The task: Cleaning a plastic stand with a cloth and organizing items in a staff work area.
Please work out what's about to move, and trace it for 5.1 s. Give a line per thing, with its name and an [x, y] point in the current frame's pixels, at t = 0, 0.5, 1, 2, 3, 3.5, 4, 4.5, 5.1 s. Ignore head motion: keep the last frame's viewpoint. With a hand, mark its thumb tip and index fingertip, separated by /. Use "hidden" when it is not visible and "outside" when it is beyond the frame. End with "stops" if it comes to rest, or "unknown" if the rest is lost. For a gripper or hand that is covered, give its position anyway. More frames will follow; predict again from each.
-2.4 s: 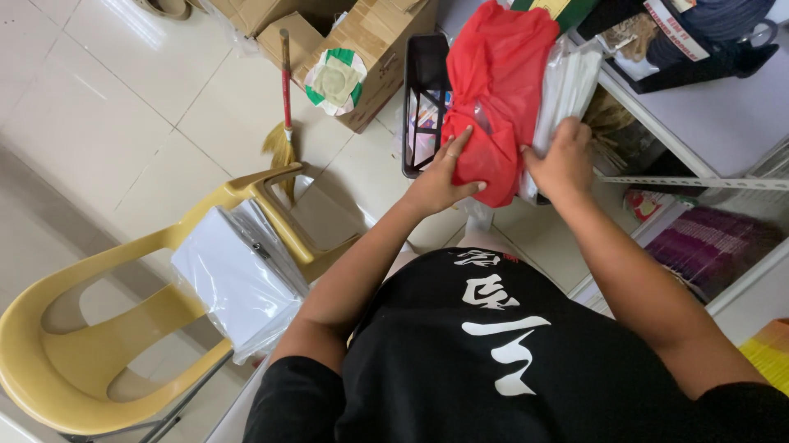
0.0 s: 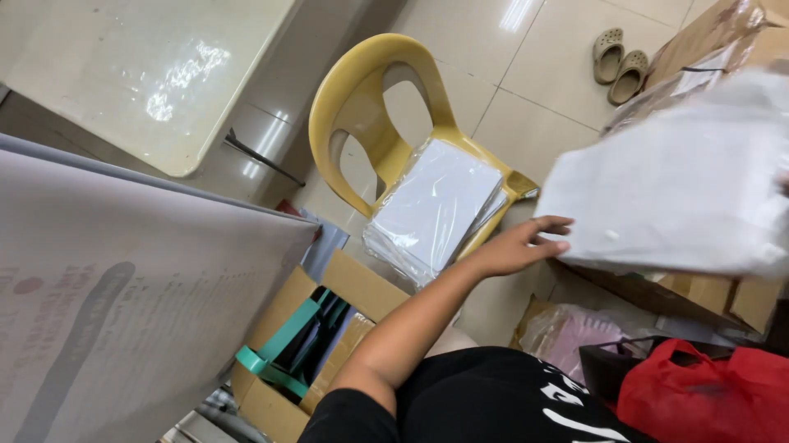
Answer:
plastic-wrapped pack of white sheets: [672, 191] [420, 177] [437, 197] [450, 211] [450, 211] [450, 211] [450, 211] hidden hidden
filled red bag: [703, 396] [703, 396] [703, 396] outside outside outside outside [436, 220] [420, 220]
left hand: [562, 248]/[571, 221] [362, 198]/[364, 206] [373, 227]/[353, 231] [730, 414]/[719, 326] [701, 429]/[691, 387] [756, 426]/[752, 414] [631, 312]/[649, 292] [404, 260]/[399, 243] [373, 265]/[356, 261]
right hand: [685, 135]/[687, 153] [403, 230]/[402, 227] [481, 255]/[476, 249] [715, 395]/[782, 402] outside outside unknown

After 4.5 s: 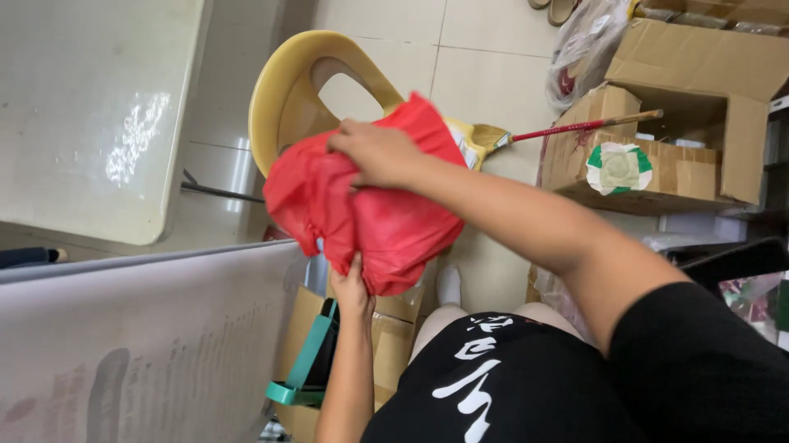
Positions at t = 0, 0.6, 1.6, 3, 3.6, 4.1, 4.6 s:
filled red bag: [367, 203] [369, 205] [341, 186] [384, 199] stops
black plastic stand: [727, 262] [727, 262] [694, 290] outside outside outside outside
red-handled straw broom: [545, 132] [545, 132] [545, 132] [564, 82] [542, 101] [569, 40] [544, 14]
left hand: [360, 251]/[351, 235] [340, 263]/[322, 264] [451, 172]/[449, 171] outside outside outside outside
right hand: [355, 188]/[337, 149] [568, 257]/[572, 244] [713, 367]/[699, 371] [623, 96]/[621, 85] [600, 114]/[598, 119] [707, 114]/[693, 116] [682, 39]/[658, 51]

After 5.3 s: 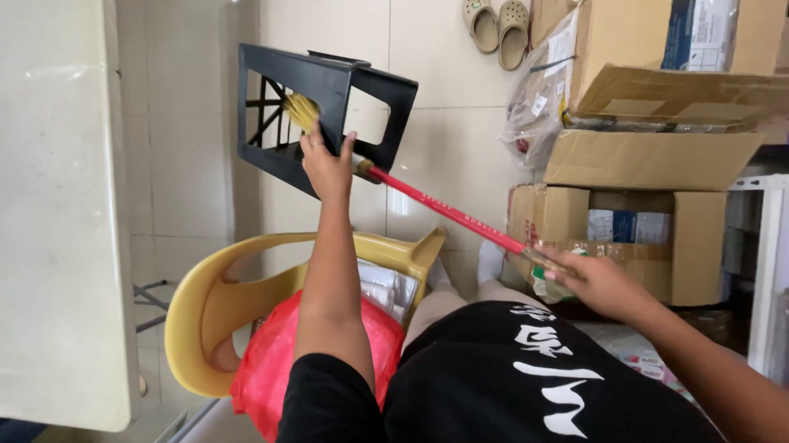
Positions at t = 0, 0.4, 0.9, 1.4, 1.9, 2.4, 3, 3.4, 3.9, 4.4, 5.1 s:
black plastic stand: [320, 117] [318, 126] [315, 131] [256, 119] [278, 120] [290, 121] [287, 114] [285, 119] [287, 118] [299, 128] [326, 109]
red-handled straw broom: [413, 193] [434, 187] [444, 186] [487, 201] [456, 85] [463, 119] [415, 80] [471, 6] [388, 89] outside [465, 43]
left hand: [353, 136]/[315, 119] [326, 135]/[293, 131] [305, 140]/[272, 135] [245, 142]/[210, 142] [263, 153]/[229, 142] [276, 145]/[246, 132] [262, 130]/[237, 126] [253, 139]/[231, 136] [263, 133]/[241, 131] [265, 141]/[244, 142] [279, 130]/[258, 122]
right hand: [551, 277]/[539, 245] [571, 290]/[561, 256] [582, 285]/[575, 253] [562, 267]/[560, 243] [503, 171]/[501, 151] [468, 135]/[469, 138] [469, 107]/[462, 110] [486, 71]/[491, 63] [445, 110]/[442, 108] [514, 35]/[522, 28] [485, 89]/[485, 83]

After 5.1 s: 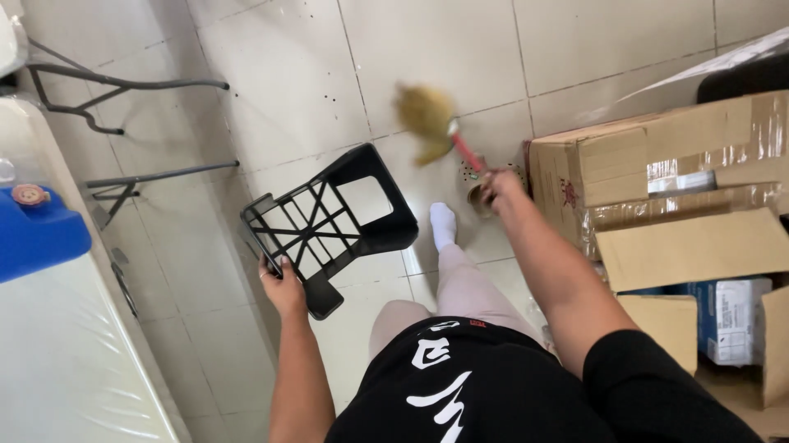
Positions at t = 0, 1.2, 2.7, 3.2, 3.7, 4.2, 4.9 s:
black plastic stand: [327, 228] [322, 277] [391, 263] [395, 265] [401, 268] [432, 287] [456, 291]
red-handled straw broom: [456, 139] [522, 224] [522, 198] stops
green and white round cloth: [631, 379] [631, 379] [631, 379] [631, 379] [631, 379] [631, 379] [595, 348]
left hand: [281, 258]/[261, 252] [285, 289]/[267, 287] [342, 270]/[323, 269] [342, 284]/[325, 280] [355, 293]/[331, 302] [391, 310]/[367, 303] [409, 337]/[389, 324]
right hand: [487, 175]/[486, 169] [586, 237]/[574, 241] unknown

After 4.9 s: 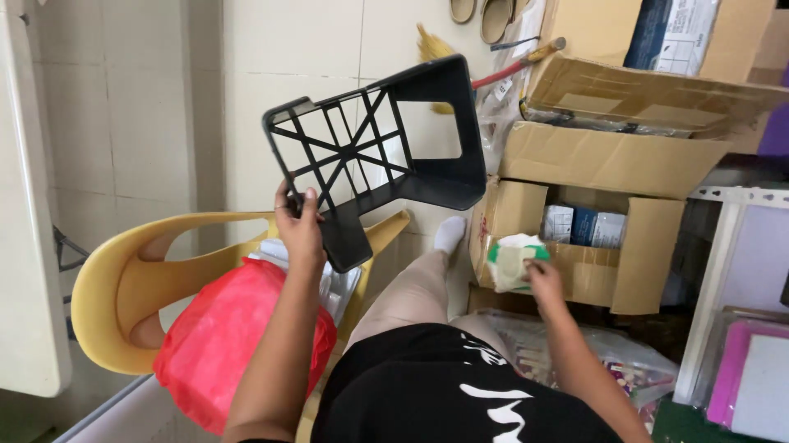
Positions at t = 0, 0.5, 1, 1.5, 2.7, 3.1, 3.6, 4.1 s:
black plastic stand: [370, 154] [431, 344] outside outside outside outside outside outside
green and white round cloth: [515, 262] [555, 329] [545, 351] [507, 345] [523, 359] [546, 397] outside [518, 438]
left hand: [310, 190]/[292, 176] [417, 388]/[382, 339] outside outside outside outside outside outside
right hand: [526, 264]/[524, 262] [572, 401]/[582, 376] [539, 385]/[546, 359] [489, 372]/[499, 353] [504, 397]/[534, 384] [506, 416]/[534, 404] outside outside

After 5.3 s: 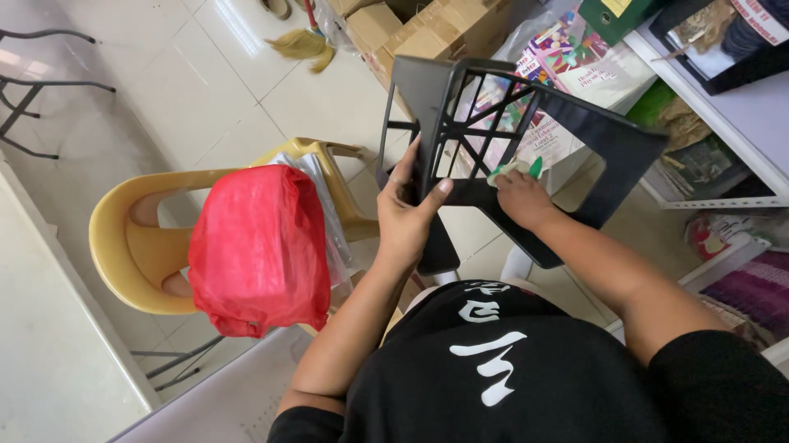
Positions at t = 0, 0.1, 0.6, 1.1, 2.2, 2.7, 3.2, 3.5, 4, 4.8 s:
black plastic stand: [505, 150] [507, 156] [559, 153] [537, 145] [556, 148] [532, 125] [455, 89] [474, 84] [468, 137] [388, 95]
green and white round cloth: [517, 171] [519, 172] [469, 120] [453, 148] [500, 108] [453, 120] [472, 130] [485, 136] [507, 147] [428, 122]
left hand: [452, 184]/[425, 138] [446, 188]/[420, 146] [451, 192]/[434, 158] [448, 196]/[430, 161] [449, 194]/[434, 153] [415, 175]/[396, 143] [374, 116]/[365, 109] [393, 123]/[371, 106] [444, 186]/[410, 157] [397, 133]/[366, 116]
right hand: [507, 199]/[507, 197] [513, 205]/[513, 203] [473, 151]/[472, 126] [469, 160]/[453, 151] [527, 137]/[506, 114] [465, 141]/[443, 126] [452, 201]/[433, 187] [450, 179]/[449, 158] [499, 105]/[495, 76] [431, 159]/[408, 142]

